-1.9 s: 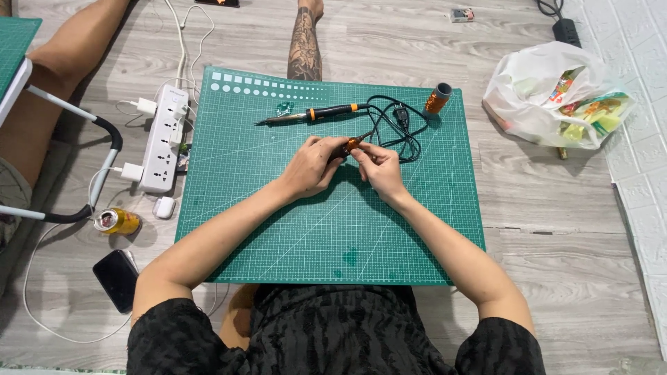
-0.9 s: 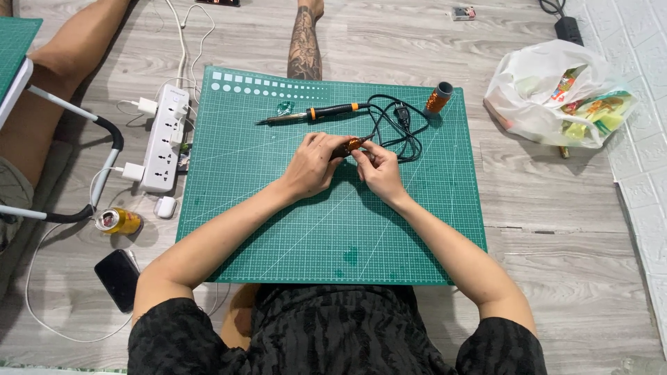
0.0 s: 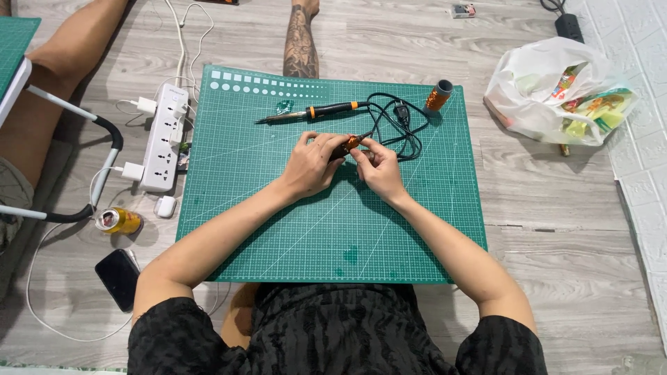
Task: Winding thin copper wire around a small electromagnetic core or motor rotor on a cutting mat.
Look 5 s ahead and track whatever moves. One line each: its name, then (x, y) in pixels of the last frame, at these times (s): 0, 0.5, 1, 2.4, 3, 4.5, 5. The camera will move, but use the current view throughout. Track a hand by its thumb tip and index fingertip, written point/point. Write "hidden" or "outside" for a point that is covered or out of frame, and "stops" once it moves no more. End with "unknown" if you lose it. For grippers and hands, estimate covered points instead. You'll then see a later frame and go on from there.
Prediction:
black and orange screwdriver: (345, 148) (344, 150) (345, 147) (343, 149) (343, 148) (334, 159) (332, 162)
left hand: (343, 155)/(351, 133) (343, 157)/(350, 133) (343, 153)/(352, 132) (345, 159)/(347, 129) (339, 159)/(344, 135) (344, 167)/(342, 151) (343, 171)/(341, 157)
right hand: (353, 150)/(349, 137) (354, 149)/(353, 139) (353, 149)/(348, 133) (353, 151)/(355, 144) (350, 151)/(349, 135) (347, 158)/(344, 154) (350, 156)/(346, 158)

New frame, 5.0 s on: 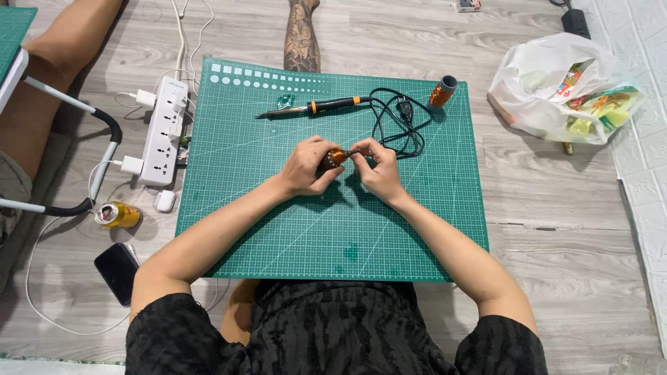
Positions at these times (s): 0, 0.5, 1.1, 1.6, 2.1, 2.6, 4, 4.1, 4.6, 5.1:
black and orange screwdriver: (332, 158) (329, 152) (321, 149) (319, 151) (310, 151) stops
left hand: (344, 167)/(342, 153) (341, 155)/(341, 149) (328, 126)/(333, 140) (337, 134)/(331, 146) (327, 132)/(319, 140) (319, 124)/(313, 132) (315, 120)/(313, 130) stops
right hand: (351, 152)/(347, 155) (351, 147)/(350, 152) (356, 142)/(355, 143) (366, 140)/(365, 139) (354, 150)/(353, 144) (331, 171)/(323, 170) (347, 153)/(342, 150) (331, 170)/(325, 163) (342, 165)/(331, 161) (343, 188)/(339, 193)

